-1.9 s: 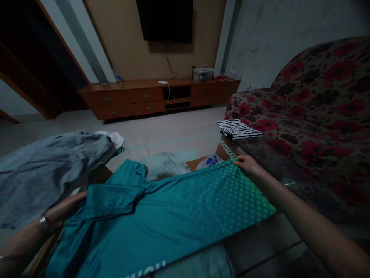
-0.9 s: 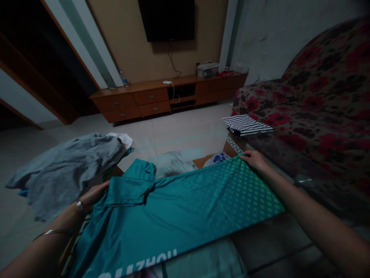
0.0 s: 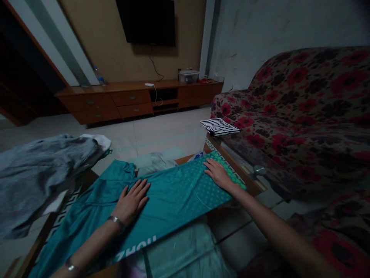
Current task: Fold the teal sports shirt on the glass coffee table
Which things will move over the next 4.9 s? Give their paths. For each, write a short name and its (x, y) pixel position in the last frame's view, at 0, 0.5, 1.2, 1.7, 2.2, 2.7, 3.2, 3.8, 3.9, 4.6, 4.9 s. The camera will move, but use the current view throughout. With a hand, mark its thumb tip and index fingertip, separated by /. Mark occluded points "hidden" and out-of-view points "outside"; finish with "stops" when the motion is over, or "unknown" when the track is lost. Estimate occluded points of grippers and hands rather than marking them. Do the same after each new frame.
teal sports shirt: (162, 199) (159, 204) (161, 217) (166, 219) (162, 258) (160, 249) (158, 241) (167, 236) (168, 236) (168, 234) (166, 235)
left hand: (144, 197)/(149, 184) (139, 210)/(145, 195) outside outside outside (65, 275)/(68, 267) (63, 269)/(71, 254) (66, 268)/(76, 251) (66, 268)/(76, 252) (68, 266)/(76, 249) (67, 261)/(71, 248)
right hand: (206, 171)/(204, 163) (216, 169)/(213, 163) (237, 188)/(241, 185) (244, 193)/(246, 190) unknown

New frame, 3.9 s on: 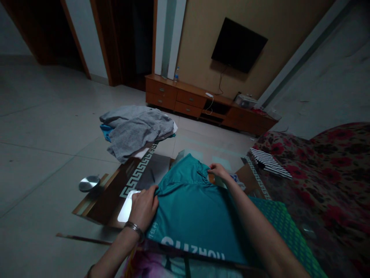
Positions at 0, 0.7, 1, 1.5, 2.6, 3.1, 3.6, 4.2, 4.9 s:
teal sports shirt: (223, 224) (224, 222) (224, 222) (227, 224) (234, 222) (229, 213) (231, 217) (236, 220) (243, 226)
left hand: (156, 197)/(158, 190) (156, 196)/(158, 189) (157, 193)/(156, 186) (166, 201)/(169, 190) (181, 203)/(182, 186) (187, 206)/(192, 189) (189, 207)/(192, 189) (189, 208)/(192, 190) (178, 208)/(177, 200)
right hand: (209, 172)/(209, 171) (216, 169)/(216, 162) (205, 175)/(203, 174) (190, 173)/(188, 168) (209, 192)/(206, 183) (197, 160)/(201, 156) (195, 157)/(196, 155) (205, 158)/(202, 154) (203, 224)/(198, 224)

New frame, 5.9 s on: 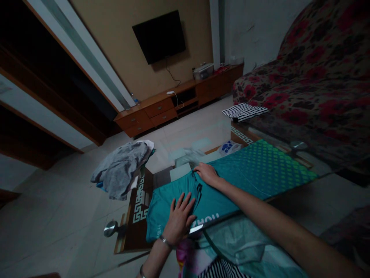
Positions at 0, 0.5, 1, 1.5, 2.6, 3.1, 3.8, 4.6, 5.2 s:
teal sports shirt: (223, 187) (219, 187) (222, 188) (222, 188) (219, 187) (214, 191) (211, 189) (211, 193) (214, 190)
left hand: (194, 216)/(196, 199) (200, 190)/(199, 182) (194, 184)/(196, 177) (193, 185)/(194, 175) (198, 188)/(200, 180) (192, 181)/(190, 171) (191, 182)/(187, 171) (164, 199)/(159, 190) (188, 190)/(187, 179)
right hand: (196, 172)/(194, 171) (200, 176)/(199, 176) (194, 167)/(192, 170) (197, 165)/(192, 165) (192, 162)/(190, 162) (202, 175)/(196, 169) (254, 150)/(251, 143) (256, 154)/(254, 148) (279, 162)/(285, 154)

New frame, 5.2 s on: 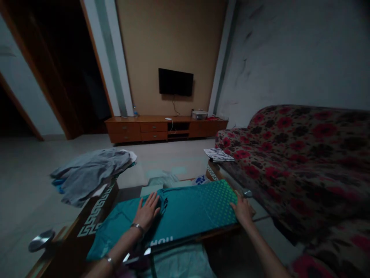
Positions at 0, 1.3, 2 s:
teal sports shirt: (179, 215) (185, 209) (183, 210)
left hand: (157, 208)/(159, 197) (155, 201)/(159, 200) (160, 205)/(163, 200)
right hand: (233, 203)/(238, 197) (173, 198)/(170, 197) (171, 198)/(168, 199)

